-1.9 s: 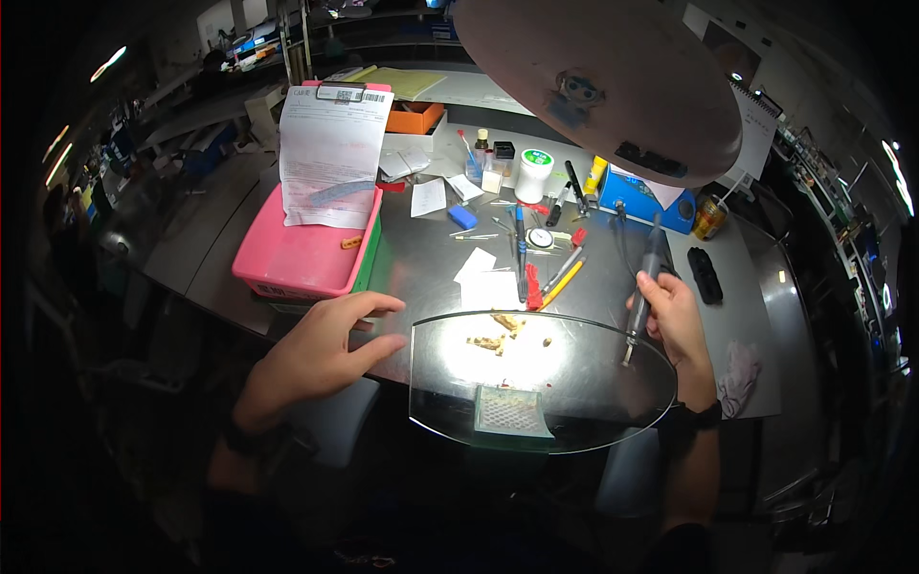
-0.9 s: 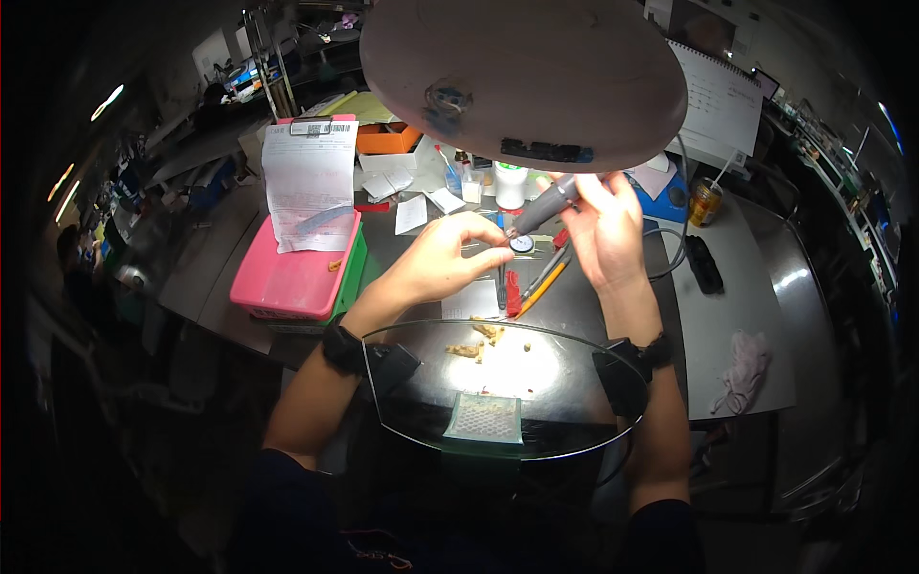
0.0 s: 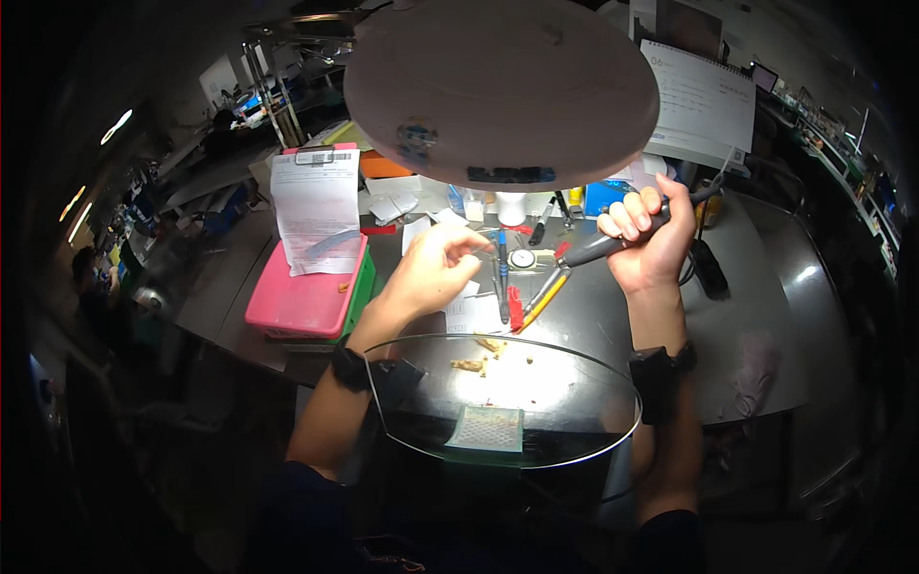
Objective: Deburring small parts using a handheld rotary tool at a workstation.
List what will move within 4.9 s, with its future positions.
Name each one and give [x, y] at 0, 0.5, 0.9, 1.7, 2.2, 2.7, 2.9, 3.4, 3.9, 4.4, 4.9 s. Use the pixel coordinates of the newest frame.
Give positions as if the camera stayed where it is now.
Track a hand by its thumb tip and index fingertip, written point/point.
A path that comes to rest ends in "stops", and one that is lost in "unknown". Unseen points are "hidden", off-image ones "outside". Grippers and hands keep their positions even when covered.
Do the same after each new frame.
gray handheld rotary tool: [620, 238] [592, 247] [585, 252] [646, 283] [630, 347] [628, 360] [614, 383] [584, 398] [580, 397] [581, 399] [602, 376]
white-tipped grinding bit: [485, 254] [527, 270] [518, 281] [564, 280] [558, 297] [552, 324] [545, 331] [527, 349] [527, 351] [527, 352] [552, 332]
small yellow tooth die: hidden hidden hidden hidden hidden [504, 348] [511, 377] [516, 375] [515, 379] [515, 381] [538, 362]
left hand: [471, 258]/[483, 247] [505, 287]/[528, 266] [524, 289]/[538, 266] [523, 319]/[524, 305] [521, 368]/[522, 357] [514, 367]/[515, 349] [505, 394]/[504, 369] [507, 395]/[508, 379] stops
right hand: [664, 174]/[661, 213] [648, 197]/[647, 230] [631, 190]/[632, 227] [625, 257]/[588, 259] [603, 314]/[583, 298] [580, 344]/[576, 331] [573, 360]/[564, 345] [530, 396]/[539, 361] [529, 398]/[541, 364] [528, 398]/[540, 364] [554, 370]/[564, 343]

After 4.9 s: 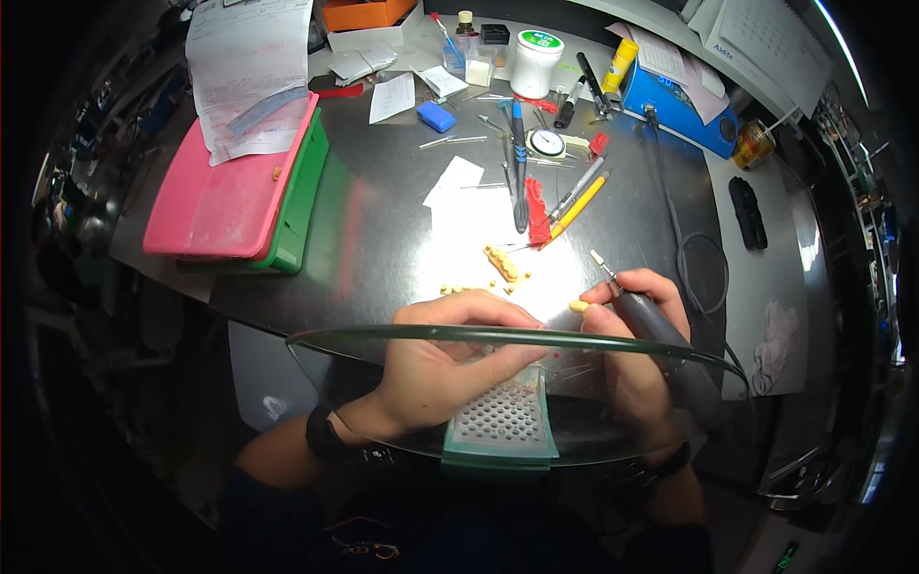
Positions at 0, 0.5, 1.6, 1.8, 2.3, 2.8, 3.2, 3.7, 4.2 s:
gray handheld rotary tool: [663, 342] [655, 386] [643, 388] stops
white-tipped grinding bit: [600, 263] [567, 323] [543, 336] stops
right hand: [597, 320]/[615, 282] [593, 371]/[593, 321] [578, 371]/[570, 337] unknown

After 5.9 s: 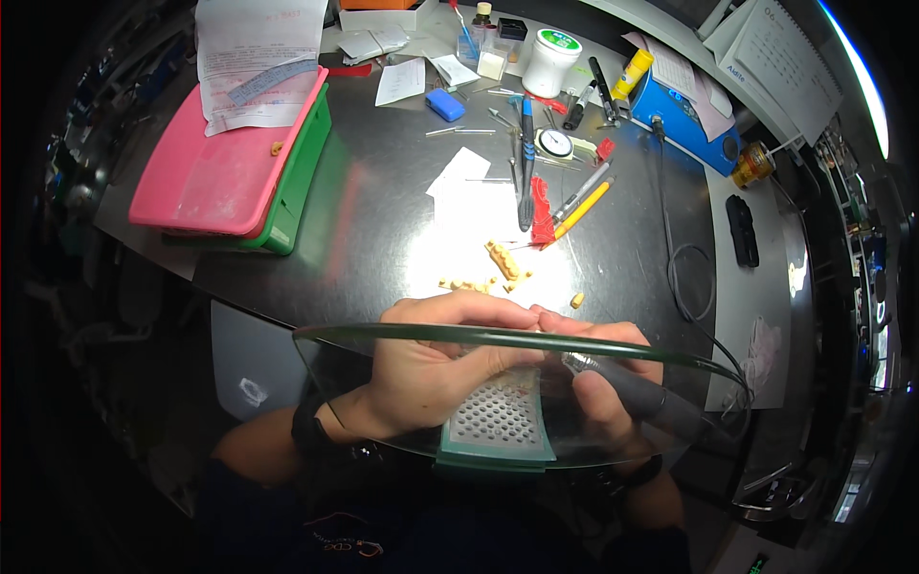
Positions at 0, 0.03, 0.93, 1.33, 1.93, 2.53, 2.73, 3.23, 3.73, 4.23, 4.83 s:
white-tipped grinding bit: [543, 331] [543, 331] hidden hidden [567, 342] [550, 327] [550, 331] [537, 336] [557, 328] [551, 331] [544, 335]
right hand: [569, 375]/[572, 342] [569, 376]/[571, 343] [581, 375]/[580, 341] [579, 372]/[578, 343] [592, 366]/[587, 333] [588, 379]/[589, 339] [595, 370]/[581, 337] [569, 379]/[574, 340] [579, 380]/[588, 333] [559, 382]/[570, 345] [563, 375]/[571, 343]

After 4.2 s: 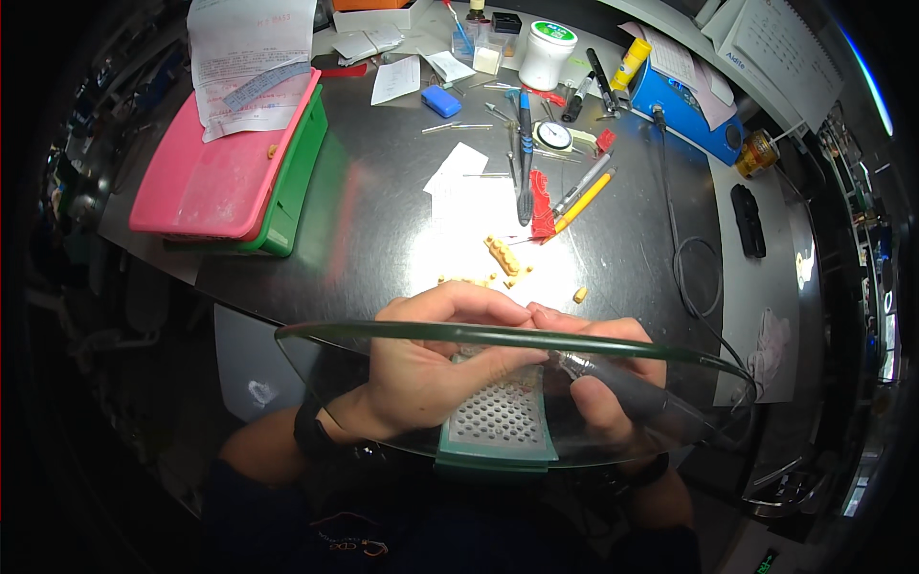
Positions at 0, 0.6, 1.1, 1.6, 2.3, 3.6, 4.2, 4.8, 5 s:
white-tipped grinding bit: [552, 327] [545, 331] [541, 334] [540, 332] stops

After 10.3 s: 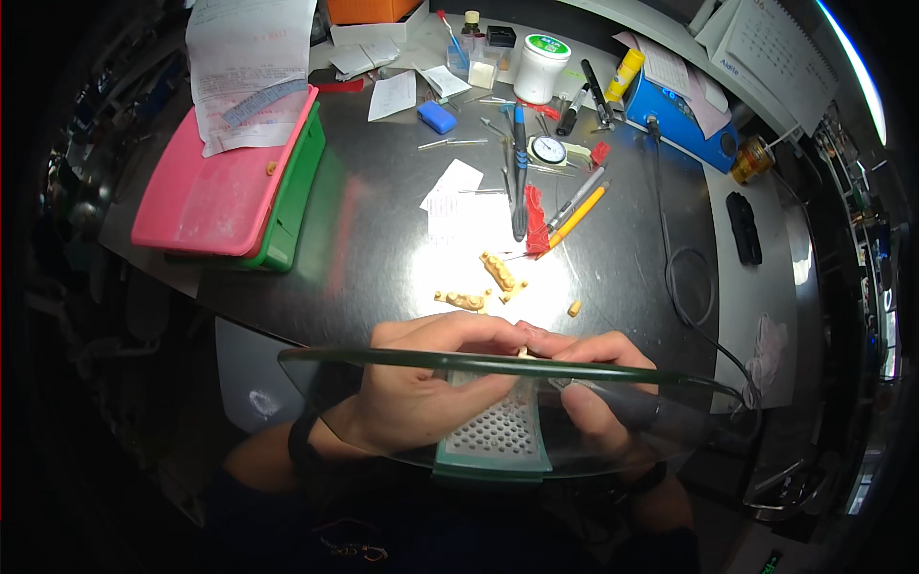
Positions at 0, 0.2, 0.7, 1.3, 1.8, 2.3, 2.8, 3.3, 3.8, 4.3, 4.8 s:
white-tipped grinding bit: [524, 353] [526, 353] [531, 352] [535, 347] [533, 352] [538, 358] [548, 355] [537, 365] [538, 367] [538, 368] hidden

